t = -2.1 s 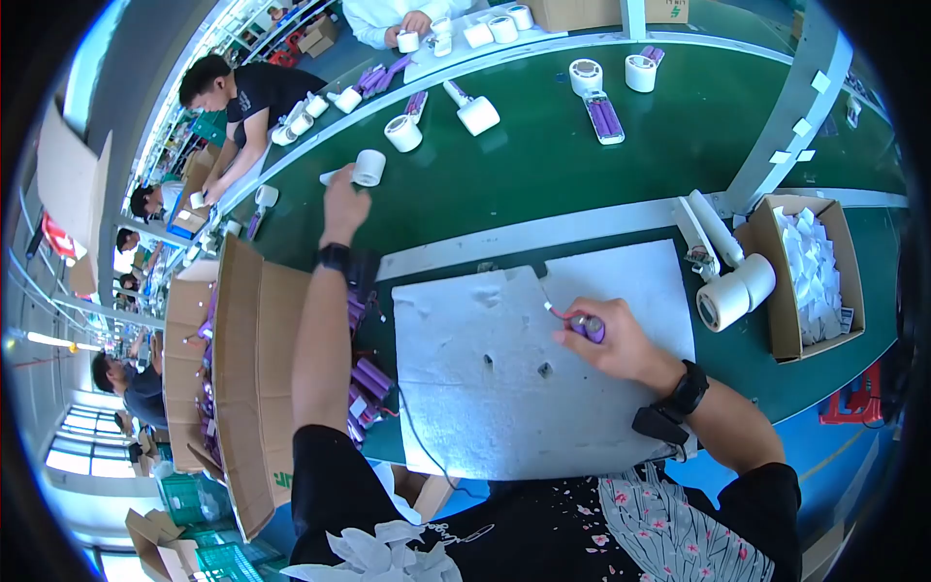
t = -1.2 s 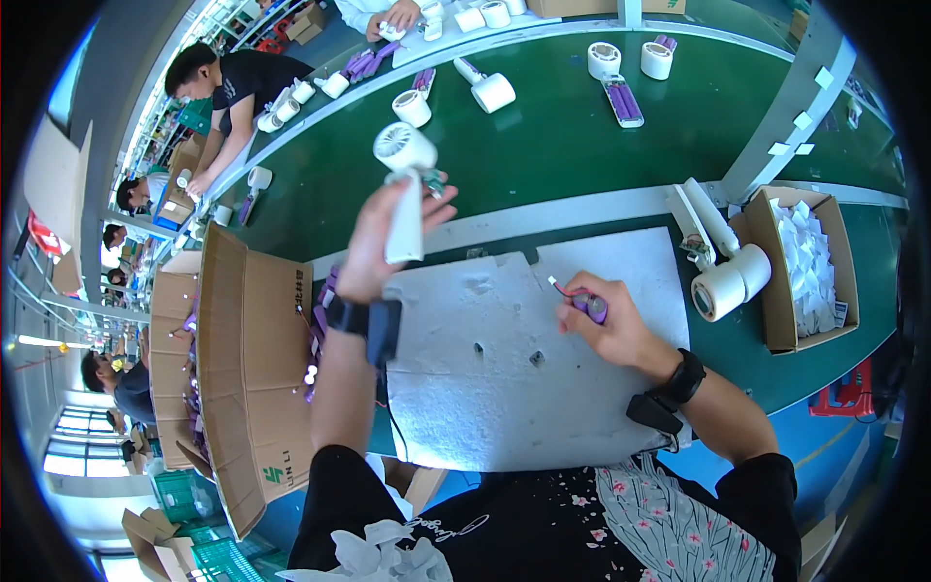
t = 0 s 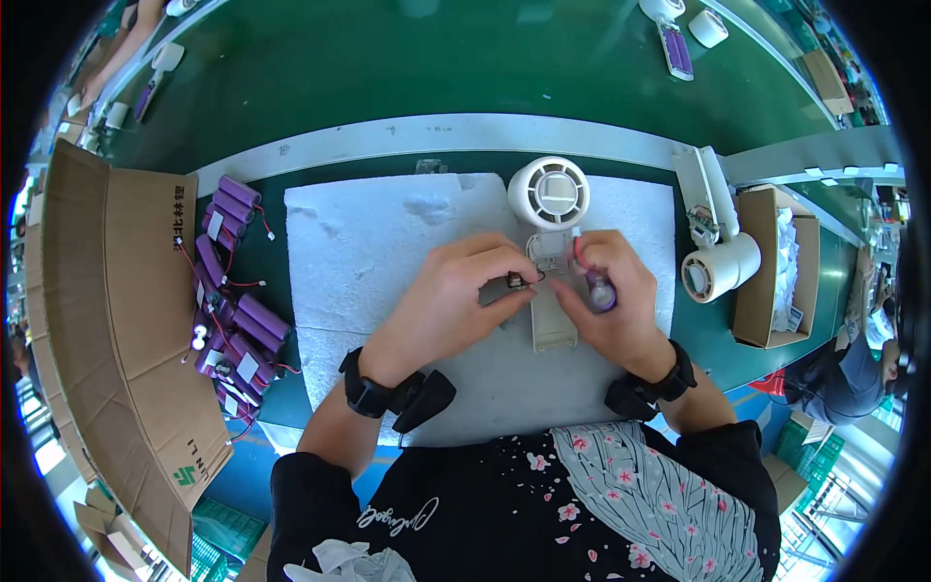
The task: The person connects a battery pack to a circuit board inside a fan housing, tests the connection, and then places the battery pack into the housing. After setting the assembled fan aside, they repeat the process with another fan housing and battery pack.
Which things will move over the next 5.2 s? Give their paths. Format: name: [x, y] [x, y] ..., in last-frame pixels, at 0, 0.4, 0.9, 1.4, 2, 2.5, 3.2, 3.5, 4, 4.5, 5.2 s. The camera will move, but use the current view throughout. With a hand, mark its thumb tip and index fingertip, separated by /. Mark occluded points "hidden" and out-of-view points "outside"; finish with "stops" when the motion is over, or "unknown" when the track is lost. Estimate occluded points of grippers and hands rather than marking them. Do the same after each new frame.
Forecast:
purple battery pack: [599, 290] [576, 299] [575, 311] [592, 313] [590, 300] [588, 284] [585, 278] [581, 280] [582, 279] [584, 279] [587, 292]
left hand: [524, 295]/[532, 275] [523, 296]/[528, 273] [507, 300]/[524, 285] [526, 301]/[524, 281] [530, 292]/[532, 282] [524, 280]/[527, 279] [511, 307]/[531, 278] [509, 305]/[526, 264] [508, 303]/[522, 266] [507, 303]/[521, 264] [504, 291]/[542, 251]
right hand: [556, 282]/[573, 254] [545, 293]/[551, 273] [545, 300]/[548, 286] [547, 314]/[554, 297] [550, 291]/[553, 285] [547, 290]/[549, 277] [547, 295]/[539, 281] [543, 300]/[534, 290] [543, 304]/[534, 294] stops

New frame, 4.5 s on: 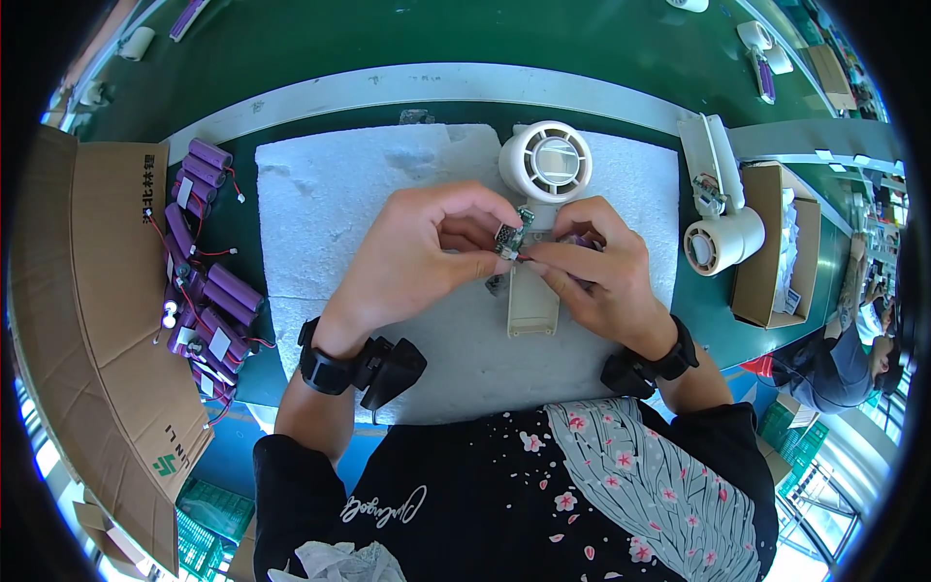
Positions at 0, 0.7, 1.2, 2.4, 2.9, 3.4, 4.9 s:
purple battery pack: [582, 244] [586, 259] [590, 270] [582, 265] [588, 282] [587, 283] [586, 269]
left hand: [498, 268]/[514, 226] [495, 256]/[538, 211] [505, 256]/[534, 216] [509, 253]/[529, 228] [515, 269]/[539, 227] [519, 268]/[533, 224] [520, 255]/[553, 235]
right hand: [537, 268]/[529, 256] [544, 272]/[535, 255] [538, 259]/[556, 220] [538, 251]/[544, 210] [556, 251]/[559, 223] [556, 255]/[554, 233] [554, 288]/[564, 233]

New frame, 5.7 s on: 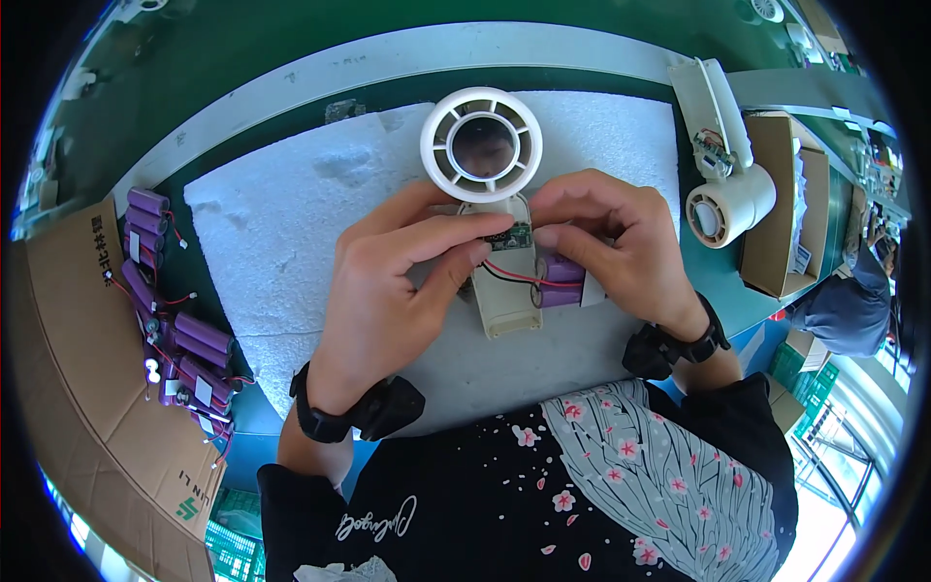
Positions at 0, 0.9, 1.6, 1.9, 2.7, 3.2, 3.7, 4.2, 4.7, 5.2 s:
white handheld fan housing: [492, 204] [496, 208] [500, 214] [502, 215] [500, 217] [501, 218] [483, 213] [458, 183] [459, 188] [458, 193]
purple battery pack: [566, 281] [573, 288] [570, 292] [570, 293] [571, 297] [571, 294] [558, 290] [555, 238] [549, 249] [547, 252]
small white tape backing paper: [594, 290] [607, 280] [603, 283] [603, 285] [605, 290] [605, 288] [590, 266] [576, 246] stops
left hand: [477, 252]/[504, 218] [481, 270]/[510, 244] unknown
right hand: [546, 236]/[533, 200] [546, 251]/[535, 208] [545, 260]/[530, 210] [547, 260]/[525, 216] [545, 261]/[524, 215] [548, 255]/[523, 217] [538, 277]/[509, 209] [561, 279]/[557, 234] [585, 281]/[589, 263] [587, 270]/[589, 260]

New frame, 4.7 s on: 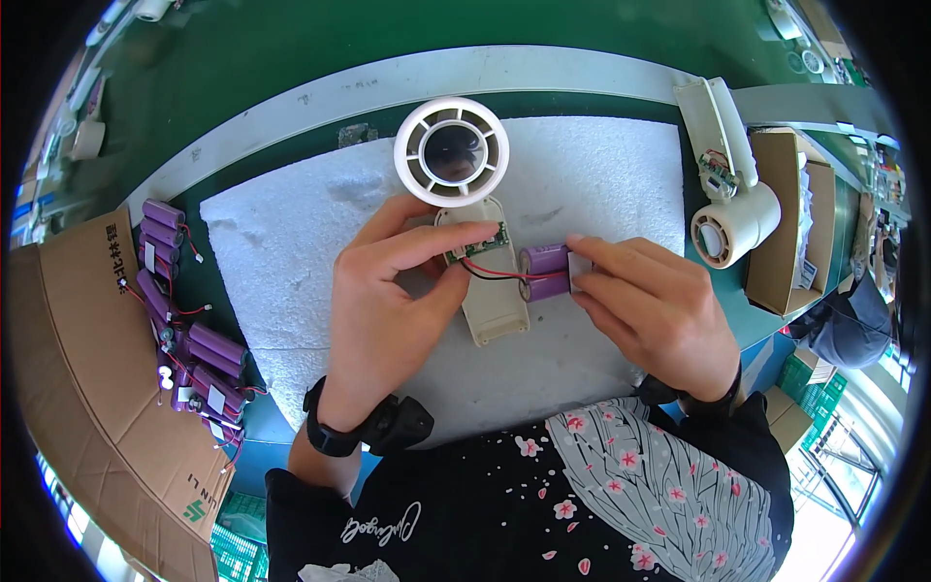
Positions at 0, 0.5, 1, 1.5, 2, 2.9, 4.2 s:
white handheld fan housing: [467, 211] [471, 214] [471, 215] [469, 222] [468, 222] [465, 221] [463, 230]
purple battery pack: [554, 271] [552, 273] [553, 266] [561, 245] [561, 245] [567, 314] [497, 325]
small white tape backing paper: [579, 269] [577, 270] [579, 267] hidden hidden [759, 44] [759, 44]
right hand: [589, 301]/[592, 285] [591, 291]/[592, 282] [578, 287]/[583, 278] [623, 279]/[628, 258] [621, 246]/[626, 240] [577, 333]/[528, 252] [524, 343]/[493, 267]

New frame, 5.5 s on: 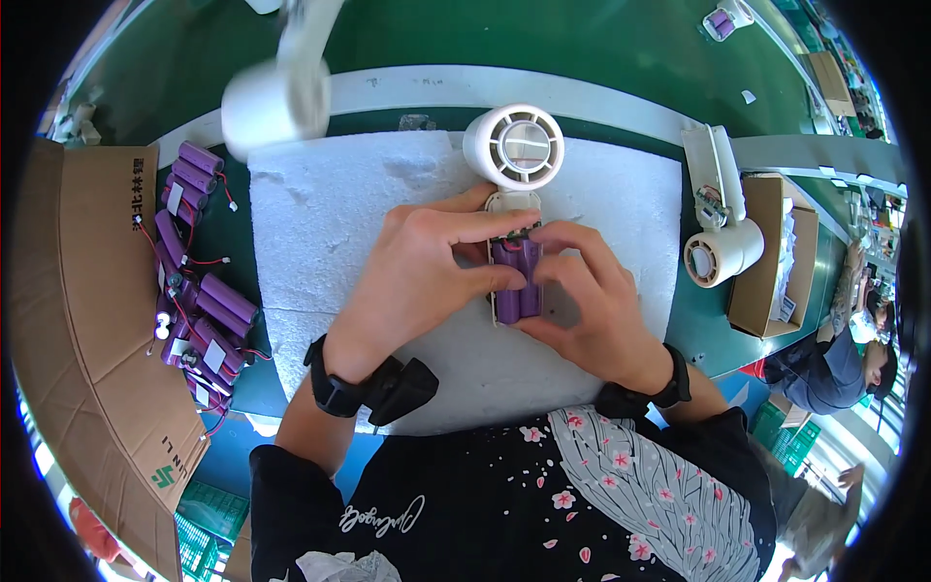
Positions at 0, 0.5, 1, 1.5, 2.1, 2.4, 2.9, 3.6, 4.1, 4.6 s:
white handheld fan housing: [514, 204] [504, 223] outside stops
purple battery pack: [516, 279] [506, 307] [727, 34] stops
white handheld fan housing: [288, 80] [288, 80] [288, 80] [215, 167] [531, 212] [525, 228] [539, 278] [558, 209] [561, 207] [563, 218]
purple battery pack: [198, 163] [198, 163] [198, 163] [198, 163] [184, 175] [200, 159] [614, 329] [600, 237] [583, 273] [578, 291]
left hand: [504, 283]/[531, 215] [514, 274]/[538, 208] [359, 184]/[310, 119] [258, 230]/[206, 194] [253, 169]/[230, 152] [237, 166]/[232, 152] [571, 325]/[602, 290] [543, 272]/[537, 236] [545, 268]/[539, 237] [544, 285]/[548, 259]
right hand: [523, 324]/[543, 287] [534, 317]/[519, 250] [565, 134]/[574, 65] [557, 241]/[580, 183] [563, 243]/[569, 211] [551, 258]/[558, 233] [585, 273]/[612, 245] [569, 234]/[584, 210] [556, 255]/[568, 249] [554, 277]/[567, 265]

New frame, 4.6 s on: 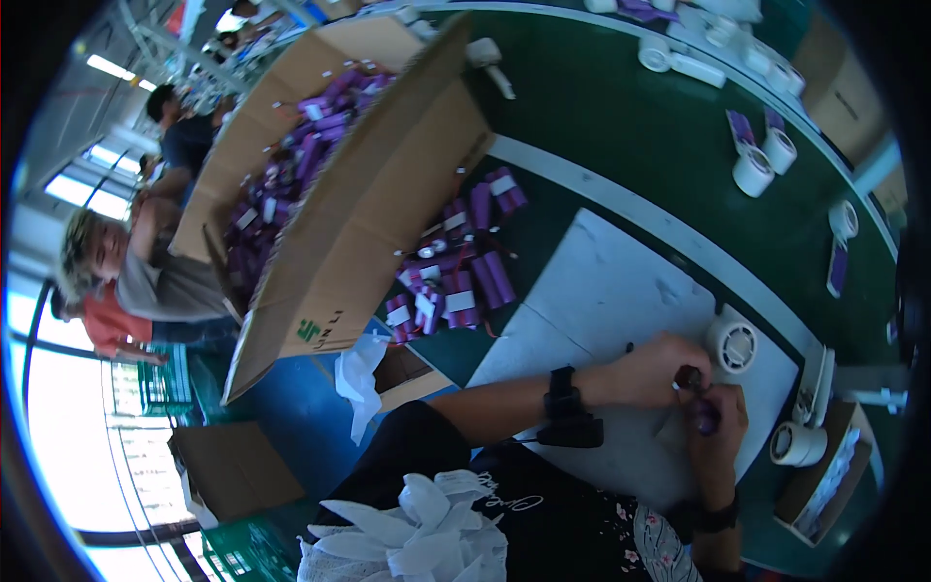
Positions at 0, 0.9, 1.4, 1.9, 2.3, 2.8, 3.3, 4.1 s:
purple battery pack: [706, 415] [726, 407] [721, 425] [715, 425] [711, 418] stops
left hand: [687, 403]/[700, 385] [671, 403]/[680, 393] [675, 395]/[682, 392] [665, 400]/[689, 386] [663, 399]/[687, 375] [661, 397]/[690, 382] [664, 394]/[696, 382] [667, 394]/[699, 379]
right hand: [691, 404]/[706, 397] [685, 416]/[693, 406] [688, 410]/[696, 402] [685, 410]/[692, 402] [679, 419]/[684, 414] [679, 415]/[683, 410] [681, 415]/[685, 411] [680, 412]/[686, 403]

